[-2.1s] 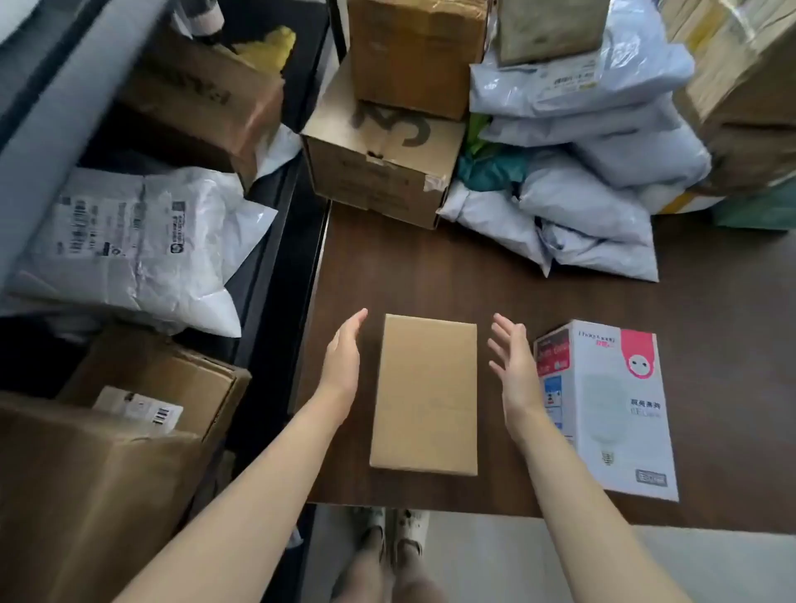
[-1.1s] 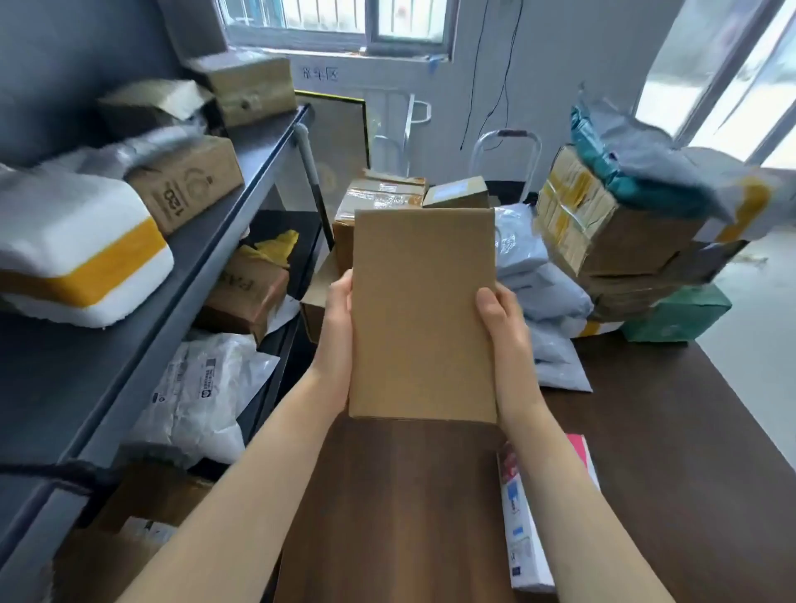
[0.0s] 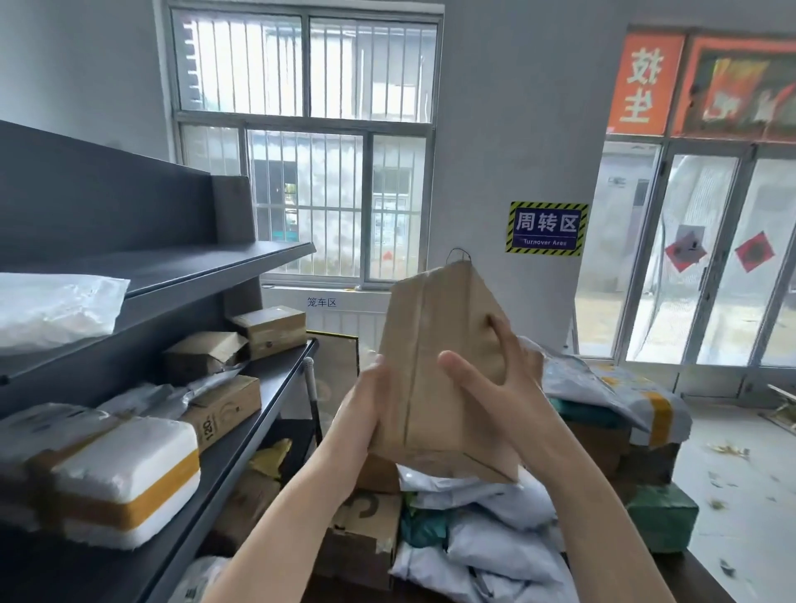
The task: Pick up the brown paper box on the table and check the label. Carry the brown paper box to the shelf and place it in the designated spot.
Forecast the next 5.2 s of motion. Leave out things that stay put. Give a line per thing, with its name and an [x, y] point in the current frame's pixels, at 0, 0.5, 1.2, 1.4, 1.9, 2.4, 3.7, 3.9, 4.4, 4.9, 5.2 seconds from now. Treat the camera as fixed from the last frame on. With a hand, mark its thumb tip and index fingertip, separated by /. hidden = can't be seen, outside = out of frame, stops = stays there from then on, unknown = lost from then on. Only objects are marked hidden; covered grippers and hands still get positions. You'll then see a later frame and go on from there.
brown paper box: [445, 373] [423, 372] [438, 303] [444, 299] [476, 292] hidden hidden hidden hidden hidden hidden
left hand: [382, 355]/[412, 364] [367, 358]/[402, 372] [382, 304]/[368, 257] [391, 304]/[371, 249] [404, 290]/[371, 216] unknown
right hand: [443, 355]/[480, 306] [487, 373]/[470, 365] [491, 312]/[493, 272] [503, 319]/[506, 274] [537, 311]/[532, 254] outside unknown

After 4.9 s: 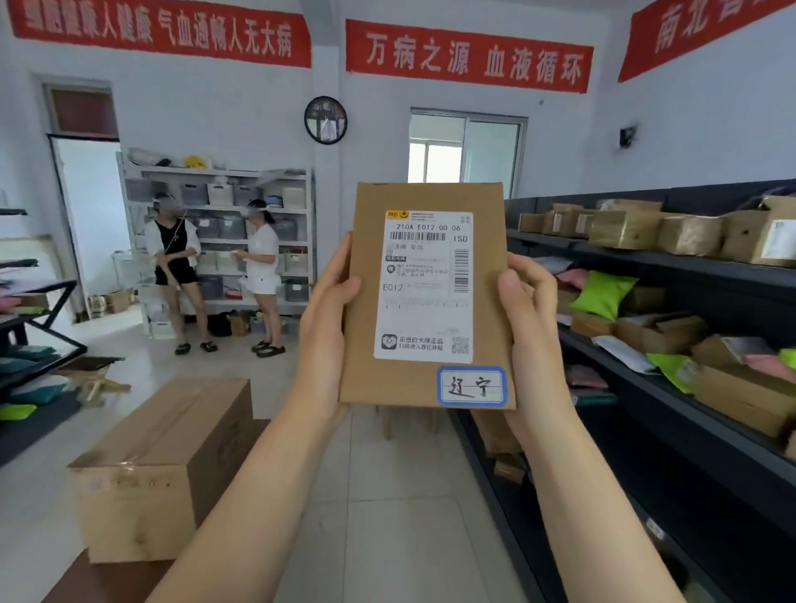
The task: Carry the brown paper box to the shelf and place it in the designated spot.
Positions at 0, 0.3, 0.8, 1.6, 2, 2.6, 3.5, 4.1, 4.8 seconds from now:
brown paper box: [428, 295] [446, 285] [483, 279] [519, 285] [529, 314] [565, 405] [621, 433] [606, 408] [606, 408]
left hand: [357, 279]/[354, 236] [404, 274]/[406, 252] [458, 271]/[460, 261] [511, 279]/[521, 272] [523, 306]/[532, 299] [559, 386]/[571, 388] [619, 408]/[623, 406] [573, 366]/[583, 361] [513, 235]/[523, 226]
right hand: [499, 274]/[502, 255] [479, 276]/[490, 264] [505, 274]/[510, 266] [528, 283]/[538, 281] [535, 313]/[549, 313] [573, 405]/[586, 401] [646, 428]/[652, 431] [588, 371]/[606, 377] [531, 238]/[537, 227]

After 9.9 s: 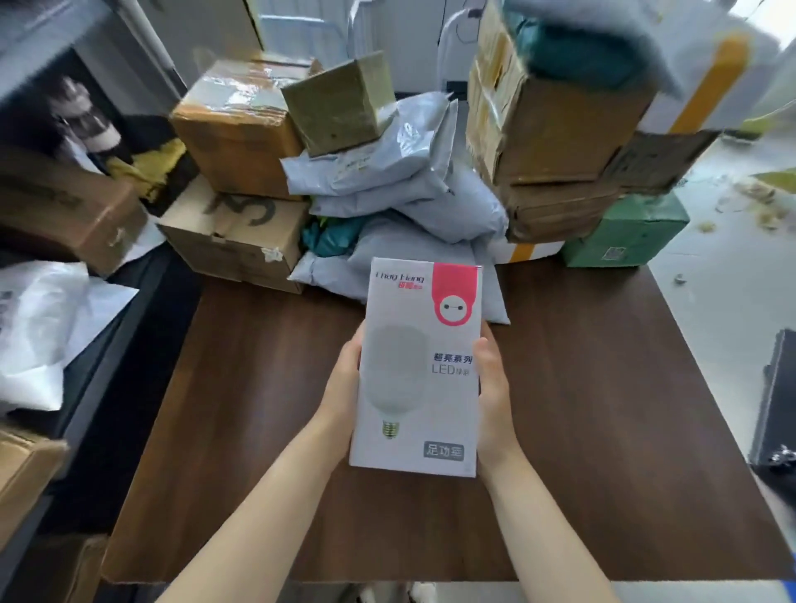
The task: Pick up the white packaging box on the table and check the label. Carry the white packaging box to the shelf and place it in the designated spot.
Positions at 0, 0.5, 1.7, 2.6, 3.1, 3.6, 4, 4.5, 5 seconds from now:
white LED bulb box: [418, 367] [445, 12] hidden hidden hidden hidden hidden hidden hidden
left hand: [381, 339]/[409, 353] outside unknown
right hand: [469, 340]/[457, 316] outside unknown

